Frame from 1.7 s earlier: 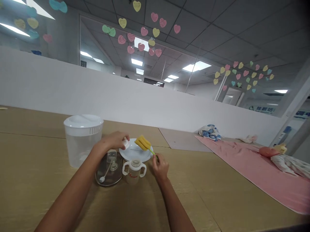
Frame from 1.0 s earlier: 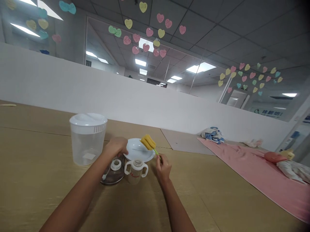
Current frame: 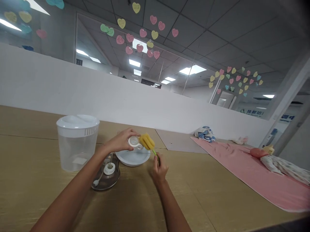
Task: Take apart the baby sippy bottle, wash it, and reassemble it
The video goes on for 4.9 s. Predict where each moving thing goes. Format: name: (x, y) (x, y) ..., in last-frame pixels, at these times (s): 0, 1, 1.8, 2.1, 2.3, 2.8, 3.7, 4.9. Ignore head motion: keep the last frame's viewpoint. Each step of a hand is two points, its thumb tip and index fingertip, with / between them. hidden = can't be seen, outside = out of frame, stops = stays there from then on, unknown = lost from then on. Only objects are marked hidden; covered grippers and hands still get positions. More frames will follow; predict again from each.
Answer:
clear baby bottle with white handles: (133, 142) (133, 138) (136, 140) (145, 168) (143, 170) (140, 177) stops
yellow sponge brush with green handle: (149, 144) (144, 150) (152, 153) hidden hidden hidden hidden hidden
left hand: (133, 148)/(140, 136) (134, 144)/(144, 143) (140, 145)/(140, 132) (147, 173)/(149, 159) unknown
right hand: (156, 157)/(155, 153) (151, 157)/(150, 152) (159, 158)/(157, 159) (151, 162)/(151, 163) (153, 159)/(152, 160) (150, 156)/(148, 155) stops

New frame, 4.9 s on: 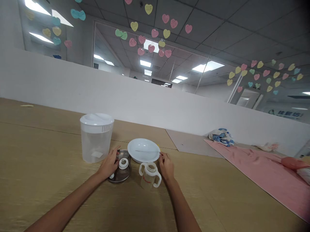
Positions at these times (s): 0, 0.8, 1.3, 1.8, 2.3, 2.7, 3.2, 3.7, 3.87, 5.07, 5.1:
clear nipple with weighted straw: (112, 175) (115, 154) (133, 144) (134, 152) (135, 152) (135, 151) (136, 153) stops
thin wire straw brush: (146, 151) (146, 151) (146, 151) (146, 151) (147, 152) (141, 145) (143, 144) (144, 145) (143, 146) (140, 151) (140, 151)
left hand: (118, 160)/(120, 147) (116, 153)/(115, 140) (134, 143)/(130, 134) (136, 152)/(137, 148) (136, 152)/(138, 149) (136, 154)/(138, 150) (135, 155)/(137, 152) (136, 154)/(139, 153) stops
right hand: (162, 155)/(159, 154) (162, 155)/(160, 153) (163, 155)/(160, 152) (161, 154)/(160, 149) (156, 152)/(154, 150) (144, 140)/(143, 141) (154, 140)/(152, 143) (155, 140)/(153, 142) (153, 141)/(151, 143) (144, 148)/(144, 149) (143, 148)/(144, 149)

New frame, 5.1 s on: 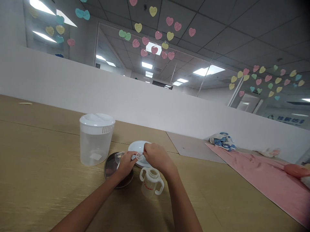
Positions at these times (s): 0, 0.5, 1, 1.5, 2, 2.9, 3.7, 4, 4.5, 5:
clear nipple with weighted straw: (138, 156) (138, 156) (135, 156) (135, 155) (140, 148) (149, 139) (152, 139) (153, 139) (155, 141) (156, 141)
thin wire straw brush: (142, 155) hidden hidden hidden (143, 144) (163, 131) (166, 130) (167, 129) (170, 130) (169, 128)
left hand: (138, 157)/(140, 156) (138, 157)/(139, 155) (137, 157)/(139, 156) (138, 156)/(139, 154) (135, 152)/(138, 147) (138, 152)/(139, 148) (142, 153)/(142, 150) (142, 153)/(139, 149) (143, 156)/(145, 152) (143, 156)/(145, 154)
right hand: (145, 152)/(145, 153) (142, 152)/(143, 152) (138, 154)/(140, 153) (138, 153)/(139, 152) (146, 140)/(146, 142) (160, 130)/(159, 133) (162, 130)/(162, 133) (163, 130)/(162, 133) (165, 129)/(165, 133) (165, 128)/(165, 132)

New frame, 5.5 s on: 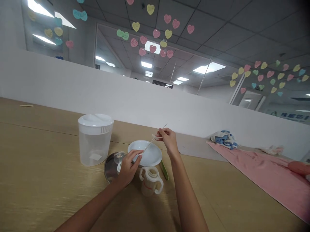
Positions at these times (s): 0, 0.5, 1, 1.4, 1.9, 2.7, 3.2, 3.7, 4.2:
clear nipple with weighted straw: (153, 139) (156, 135) (137, 150) (137, 152) (138, 153) (137, 151) (140, 152) (140, 151) (142, 153)
left hand: (141, 156)/(145, 153) (140, 154)/(142, 149) (134, 150)/(137, 144) (140, 153)/(137, 144) (143, 155)/(139, 147) (141, 152)/(138, 148) (138, 148)/(135, 145) (137, 149)/(136, 147) (141, 153)/(141, 150)
right hand: (159, 128)/(160, 132) (159, 127)/(158, 129) (138, 150)/(137, 149) (139, 156)/(137, 155) (142, 156)/(141, 152) (149, 157)/(141, 151) (151, 154)/(148, 158) (152, 149)/(151, 153) (151, 151)/(148, 153)

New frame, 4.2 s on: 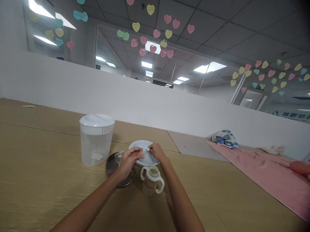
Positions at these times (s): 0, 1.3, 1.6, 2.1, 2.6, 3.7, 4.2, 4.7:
thin wire straw brush: hidden hidden hidden hidden (144, 141) hidden hidden (142, 157)
left hand: (142, 153)/(142, 150) (139, 150)/(139, 147) (143, 154)/(141, 146) (143, 157)/(139, 146) (143, 157)/(141, 147) (145, 159)/(147, 160) (142, 158)/(142, 158) (127, 153)/(128, 158)
right hand: (151, 151)/(148, 153) (140, 144)/(138, 145) (139, 144)/(139, 144) (140, 143)/(140, 143) (146, 134)/(145, 135) (145, 156)/(142, 154) (144, 156)/(143, 155) (149, 164)/(148, 163)

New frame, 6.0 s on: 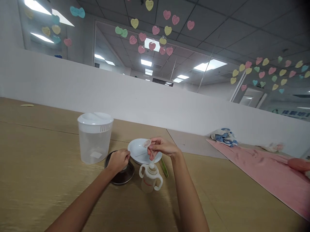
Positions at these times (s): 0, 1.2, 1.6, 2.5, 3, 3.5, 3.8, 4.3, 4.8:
white screw ring: (124, 168) (136, 149) (139, 147) (140, 148) (140, 142) (140, 143) (141, 145) (141, 144) (138, 144)
clear nipple with weighted straw: (148, 145) (152, 167) stops
left hand: (126, 157)/(128, 160) (127, 150)/(132, 148) (134, 151)/(136, 145) (134, 149)/(135, 149) (134, 147)/(135, 148) (135, 147)/(134, 146) (136, 147)/(137, 146) (138, 148)/(137, 144) (136, 147)/(136, 144)
right hand: (149, 148)/(147, 149) (142, 154)/(137, 145) (139, 153)/(136, 142) (141, 154)/(136, 145) (139, 149)/(140, 140) (137, 147)/(137, 140) (139, 149)/(136, 142) (139, 152)/(139, 141) (139, 142)/(138, 140)

